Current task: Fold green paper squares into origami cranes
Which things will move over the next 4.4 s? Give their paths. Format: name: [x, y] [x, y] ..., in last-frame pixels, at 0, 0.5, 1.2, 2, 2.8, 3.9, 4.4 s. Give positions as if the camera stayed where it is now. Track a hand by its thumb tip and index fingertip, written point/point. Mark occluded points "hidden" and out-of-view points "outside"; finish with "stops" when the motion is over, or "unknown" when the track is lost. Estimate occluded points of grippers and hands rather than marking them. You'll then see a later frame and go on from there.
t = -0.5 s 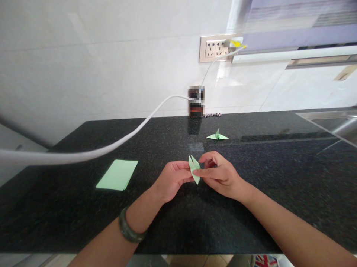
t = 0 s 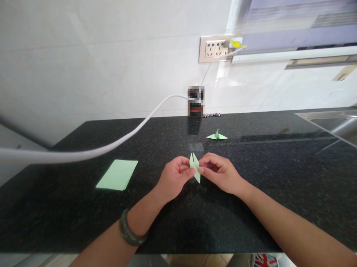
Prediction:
green origami crane: [195, 168] [197, 167] [196, 169] [196, 168] [198, 179] [195, 182] [196, 185]
left hand: [197, 169]/[195, 166] [197, 171]/[196, 168] [197, 172]/[196, 175] [198, 169]/[199, 167] [197, 168]/[201, 178] [199, 172]/[201, 176] [202, 176]/[204, 182]
right hand: [200, 170]/[199, 168] [201, 169]/[200, 168] [200, 171]/[200, 173] [199, 168]/[201, 171] [202, 168]/[200, 170] [200, 173]/[199, 172] [203, 177]/[202, 176]

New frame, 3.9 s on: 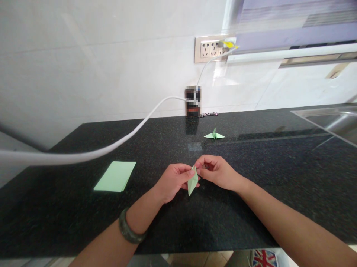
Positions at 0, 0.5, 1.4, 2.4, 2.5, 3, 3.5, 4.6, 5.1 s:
green origami crane: [192, 181] [194, 184] [193, 181] [190, 177] [190, 177] [188, 176] [187, 172] [191, 170] [193, 169]
left hand: [196, 171]/[198, 175] [199, 175]/[201, 180] [197, 174]/[198, 173] [195, 169]/[197, 169] [195, 169]/[197, 169] [195, 168]/[196, 170] [192, 165]/[192, 170] [195, 169]/[196, 158] [193, 170]/[187, 148]
right hand: [197, 172]/[196, 171] [200, 176]/[199, 175] [200, 172]/[198, 173] [202, 175]/[197, 176] [202, 175]/[196, 176] [202, 174]/[196, 175] [202, 172]/[198, 172] [199, 164]/[198, 169] [196, 165]/[197, 171]

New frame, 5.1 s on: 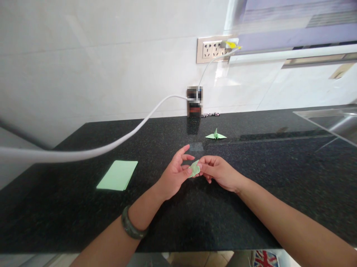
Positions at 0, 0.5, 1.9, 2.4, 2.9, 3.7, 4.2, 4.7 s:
green origami crane: [195, 169] [194, 168] [197, 167] [198, 168] [198, 169] [199, 170] [200, 171] [201, 174]
left hand: [194, 170]/[189, 147] [196, 168]/[193, 177] [193, 168]/[197, 180] [192, 169]/[196, 180] [192, 169]/[196, 181] [191, 171]/[196, 184] [191, 172]/[197, 185] [192, 174]/[198, 188]
right hand: [198, 165]/[198, 171] [198, 164]/[200, 168] [200, 168]/[197, 178] [202, 167]/[200, 178] [202, 166]/[200, 178] [206, 168]/[209, 181] [207, 169]/[207, 182] [208, 168]/[212, 185]

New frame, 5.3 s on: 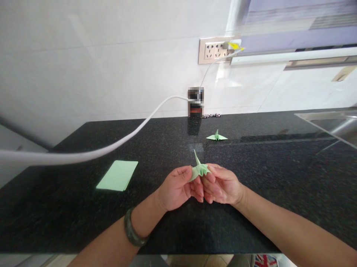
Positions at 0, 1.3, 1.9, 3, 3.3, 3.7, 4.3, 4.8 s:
green origami crane: [200, 170] [198, 161] [194, 158] [191, 161] stops
left hand: [192, 169]/[199, 183] [185, 159]/[184, 172] [182, 156]/[183, 166] [192, 163]/[188, 161] [192, 164]/[187, 161] [193, 164]/[187, 162] [193, 165]/[188, 161] [195, 166]/[190, 161]
right hand: [208, 166]/[210, 181] [209, 160]/[210, 168] [207, 157]/[205, 162] [207, 160]/[206, 157] [203, 166]/[201, 162] [199, 167]/[202, 172] [201, 169]/[200, 165] [202, 168]/[200, 171]

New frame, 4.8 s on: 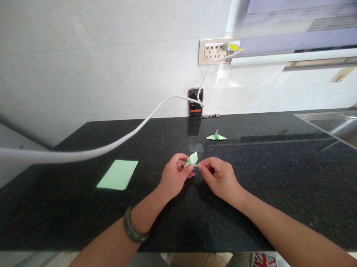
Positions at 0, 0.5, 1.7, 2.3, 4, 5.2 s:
green origami crane: [192, 161] [194, 164] [196, 160] [198, 153] [206, 138] [208, 135]
left hand: [194, 165]/[189, 160] [190, 164]/[193, 159] [187, 161]/[185, 160] [189, 153]/[187, 152] [200, 132]/[198, 133] [206, 138]/[205, 133]
right hand: [201, 167]/[199, 171] [202, 157]/[203, 166] [205, 159]/[208, 162] [211, 152]/[212, 158] [210, 159]/[213, 163] [215, 147]/[218, 141]

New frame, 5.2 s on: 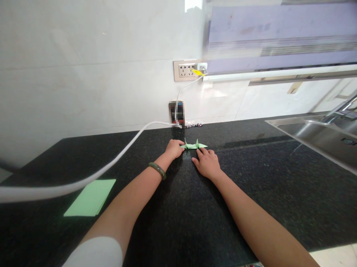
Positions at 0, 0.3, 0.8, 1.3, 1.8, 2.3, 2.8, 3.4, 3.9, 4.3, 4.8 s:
green paper square: [91, 197] [91, 197] [91, 197] [92, 198] [90, 198] [137, 168] [179, 174] [170, 178] [164, 179] [165, 172] [168, 173]
left hand: [186, 149]/[186, 144] [176, 150]/[175, 144] [109, 191]/[99, 193] [108, 200]/[96, 205] [98, 202]/[88, 209] [138, 178]/[138, 183] [177, 175]/[166, 159] [163, 168]/[169, 163] [160, 167]/[170, 164] [156, 165]/[168, 161] [170, 179]/[173, 169]
right hand: [194, 159]/[197, 151] [194, 157]/[197, 152] [183, 172]/[186, 171] [182, 178]/[182, 174] [183, 178]/[182, 174] [179, 173]/[176, 166] [185, 164]/[182, 165] [180, 169]/[183, 175] [187, 183]/[171, 174] [180, 173]/[178, 174] [181, 170]/[183, 172]

